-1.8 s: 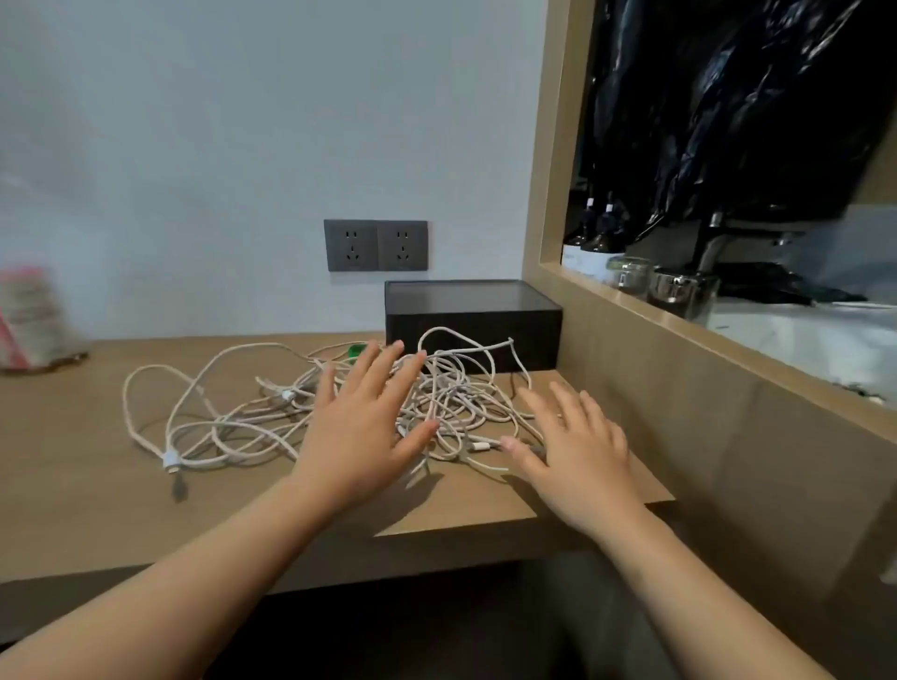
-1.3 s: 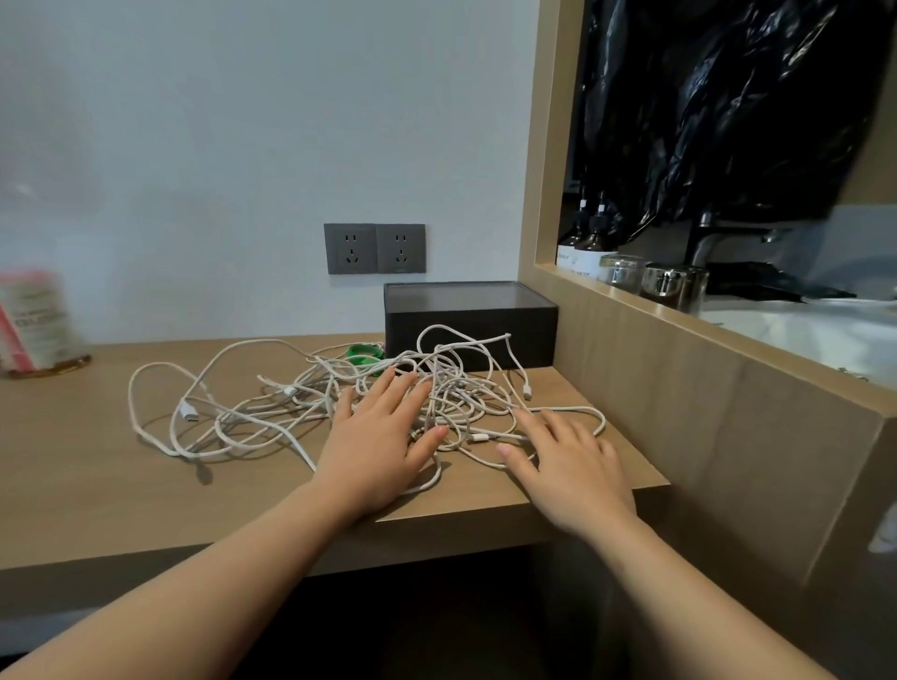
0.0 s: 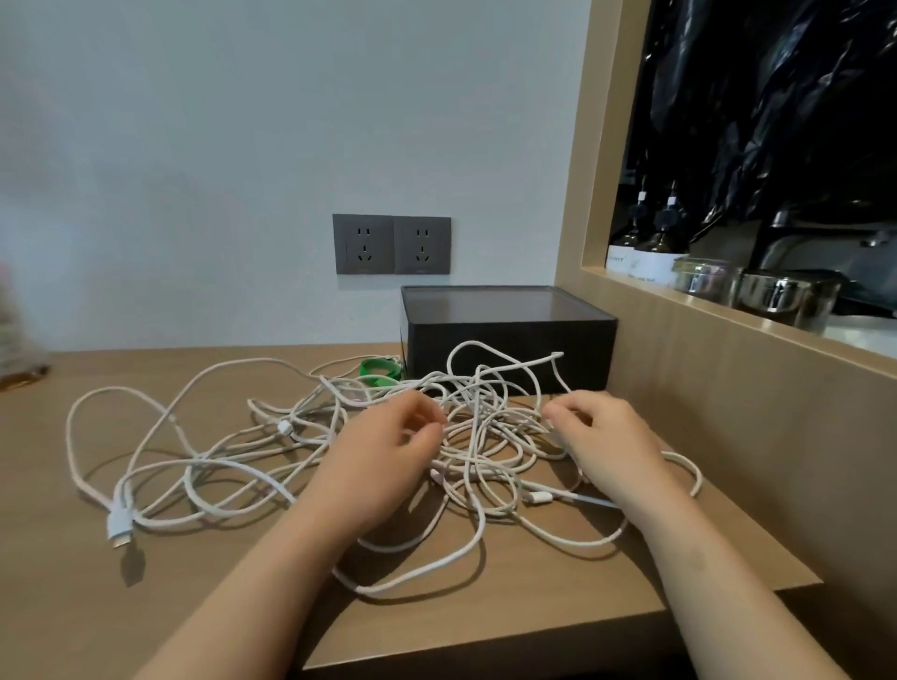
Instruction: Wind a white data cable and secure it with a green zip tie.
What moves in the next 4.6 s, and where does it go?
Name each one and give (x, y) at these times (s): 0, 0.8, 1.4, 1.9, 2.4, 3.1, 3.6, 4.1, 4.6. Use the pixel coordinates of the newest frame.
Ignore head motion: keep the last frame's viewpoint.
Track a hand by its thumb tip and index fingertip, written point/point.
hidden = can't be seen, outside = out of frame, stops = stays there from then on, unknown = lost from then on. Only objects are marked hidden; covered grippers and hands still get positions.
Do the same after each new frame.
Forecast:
white data cable: (484, 428) (448, 362) (533, 357) (526, 359) (495, 339) (516, 361) (537, 386) (484, 368) (473, 374)
left hand: (444, 415)/(456, 422) (395, 321)/(393, 315) (437, 370)/(453, 379) (498, 364)/(509, 352) (431, 331)/(454, 354) (486, 367)/(487, 328) (432, 331)/(452, 310) (474, 338)/(486, 336) (413, 313)/(448, 310)
right hand: (548, 398)/(536, 403) (479, 392)/(474, 410) (588, 326)/(571, 340) (549, 335)/(545, 333) (583, 316)/(564, 334) (528, 348)/(515, 337) (550, 332)/(523, 298) (481, 361)/(482, 368) (483, 348)/(494, 411)

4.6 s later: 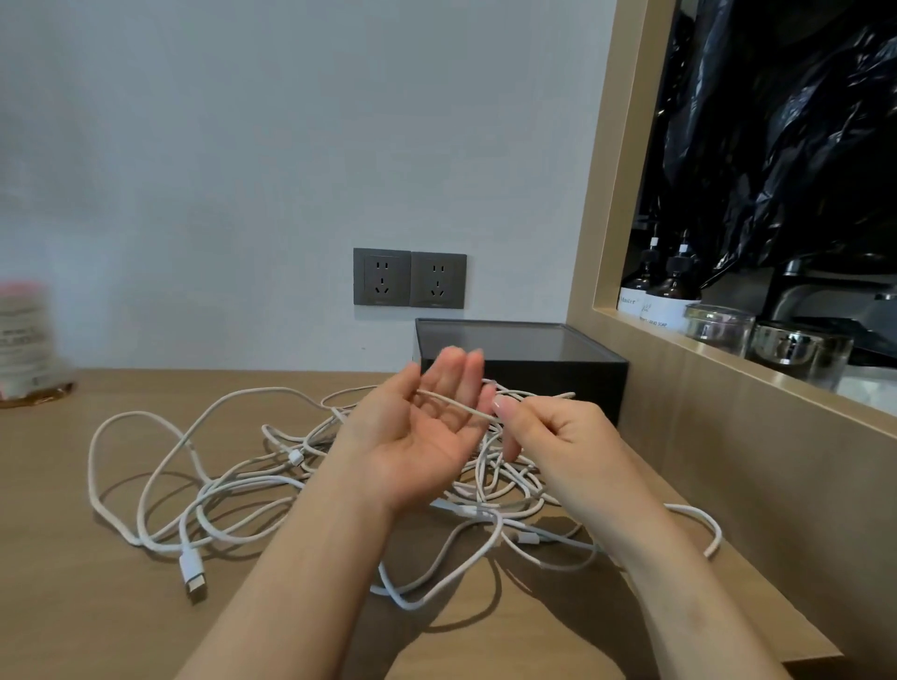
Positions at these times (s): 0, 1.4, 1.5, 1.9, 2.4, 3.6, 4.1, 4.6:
white data cable: (484, 416) (459, 461) (463, 459) (514, 403) (498, 362) (469, 414) (507, 385) (483, 362)
left hand: (427, 352)/(461, 353) (370, 334)/(407, 338) (378, 333)/(415, 345) (522, 440)/(505, 416) (454, 384)/(468, 409) (358, 351)/(358, 375) (493, 429)/(486, 420) (449, 367)/(464, 394)
right hand: (494, 391)/(503, 454) (480, 465)/(500, 490) (494, 467)/(510, 484) (520, 391)/(546, 412) (559, 363)/(553, 366) (548, 384)/(574, 424) (544, 361)/(545, 377) (541, 370)/(532, 374)

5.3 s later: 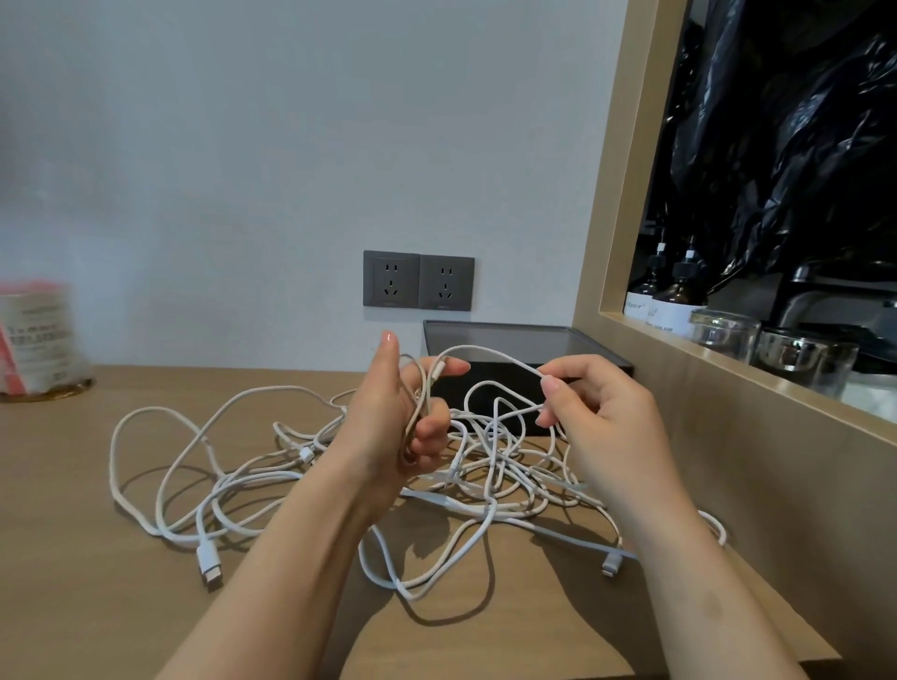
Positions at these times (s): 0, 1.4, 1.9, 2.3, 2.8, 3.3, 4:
white data cable: (448, 379) (432, 371) (426, 408) (409, 422) (399, 426) (381, 405) (401, 400)
left hand: (401, 328)/(475, 375) (375, 318)/(442, 372) (428, 361)/(435, 360) (355, 336)/(400, 351) (340, 330)/(384, 352) (359, 330)/(392, 338) (390, 329)/(418, 344)
right hand: (544, 370)/(531, 368) (496, 389)/(481, 378) (450, 434)/(420, 406) (469, 464)/(435, 452) (500, 437)/(526, 467) (496, 432)/(506, 457) (538, 386)/(526, 397)

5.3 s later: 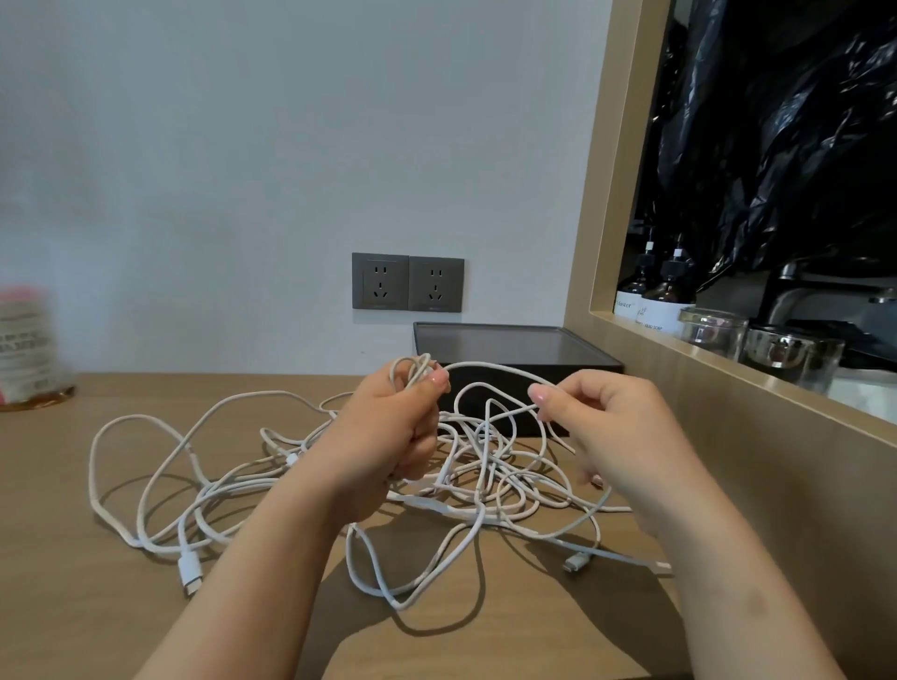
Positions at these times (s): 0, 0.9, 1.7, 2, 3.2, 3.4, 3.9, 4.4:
white data cable: (435, 379) (449, 388) (437, 392) (423, 391) (399, 401) (395, 409) (358, 411) (365, 404)
left hand: (443, 372)/(428, 401) (442, 387)/(425, 429) (428, 380)/(427, 414) (438, 368)/(422, 391) (422, 334)/(413, 370) (425, 354)/(419, 385) (355, 349)/(367, 362) (359, 342)/(364, 360)
right hand: (531, 378)/(530, 414) (539, 342)/(518, 370) (485, 410)/(478, 421) (507, 372)/(499, 376) (420, 414)/(397, 409) (408, 423)/(383, 412) (411, 448)/(414, 469) (471, 404)/(514, 417)

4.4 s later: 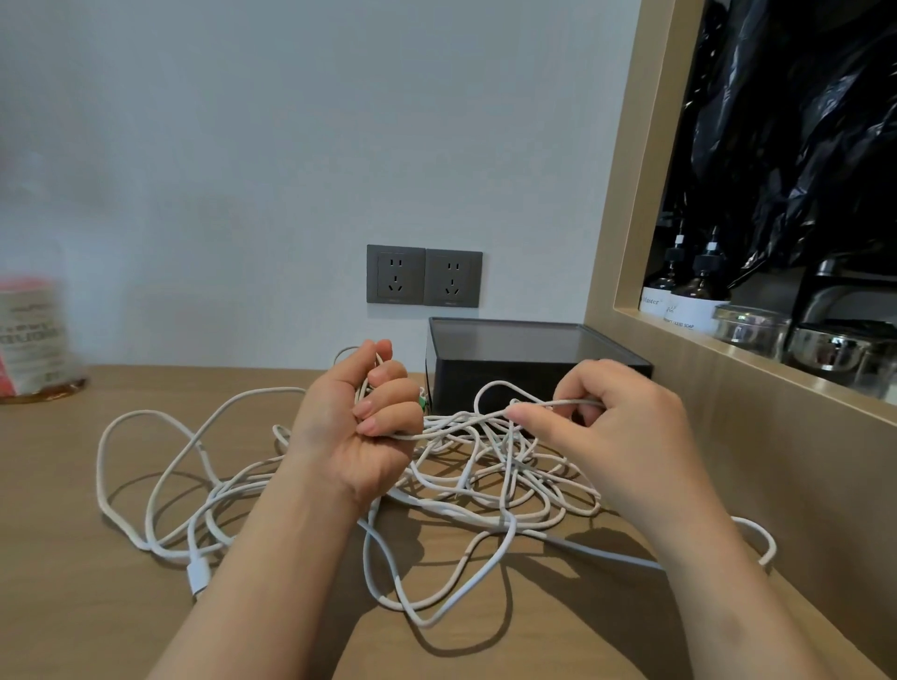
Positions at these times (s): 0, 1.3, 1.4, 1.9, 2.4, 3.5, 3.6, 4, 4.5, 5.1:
white data cable: (385, 404) (396, 401) (406, 401) (461, 416) (469, 428) (449, 396) (461, 403) (468, 386) (438, 386) (420, 423)
left hand: (379, 337)/(385, 357) (415, 347)/(427, 375) (445, 369)/(437, 386) (491, 411)/(504, 439) (518, 440)/(506, 459) (501, 393)/(448, 434) (530, 444)/(470, 416) (445, 358)/(472, 397) (412, 330)/(451, 415) (445, 360)/(452, 392)
right hand: (501, 406)/(546, 421) (527, 406)/(524, 435) (525, 395)/(524, 419) (514, 396)/(524, 412) (522, 388)/(540, 414) (555, 368)/(570, 416) (559, 363)/(562, 414) (541, 359)/(515, 369) (468, 384)/(467, 390) (444, 435)/(419, 415)

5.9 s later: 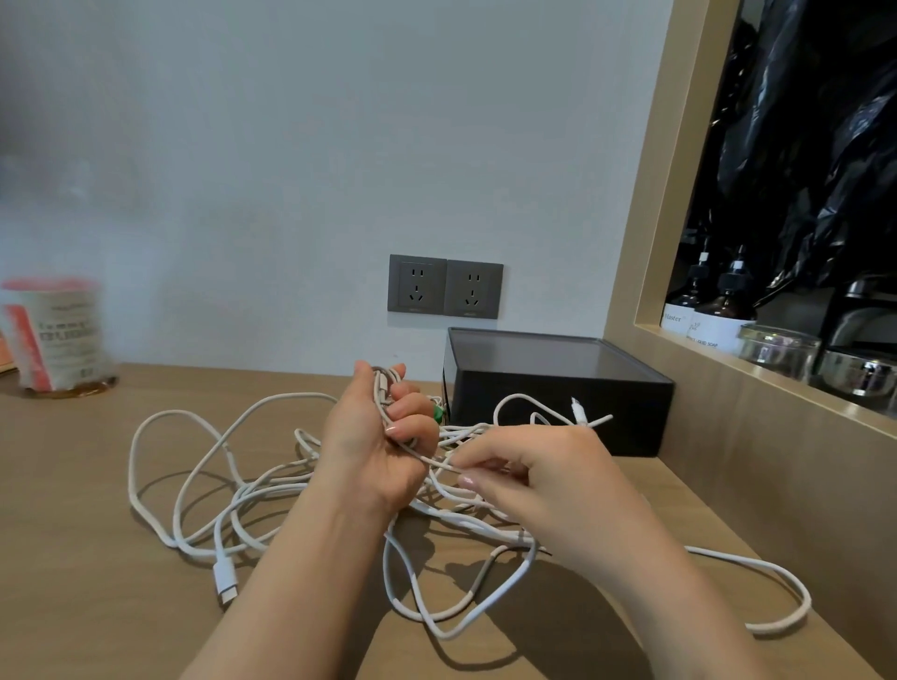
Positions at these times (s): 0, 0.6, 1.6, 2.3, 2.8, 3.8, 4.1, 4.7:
white data cable: (395, 414) (408, 407) (482, 436) (474, 408) (471, 423) (441, 403) (433, 403) (502, 462)
left hand: (364, 354)/(405, 371) (409, 336)/(430, 369) (525, 476)/(537, 456) (516, 406)/(511, 434) (514, 412)/(512, 432) (488, 359)/(494, 397) (453, 350)/(472, 373) (535, 512)/(527, 510)
right hand: (449, 469)/(430, 457) (499, 445)/(517, 454) (533, 422)/(566, 434) (553, 394)/(566, 399) (578, 365)/(595, 383) (455, 432)/(440, 399) (493, 399)/(483, 401) (546, 379)/(489, 357)

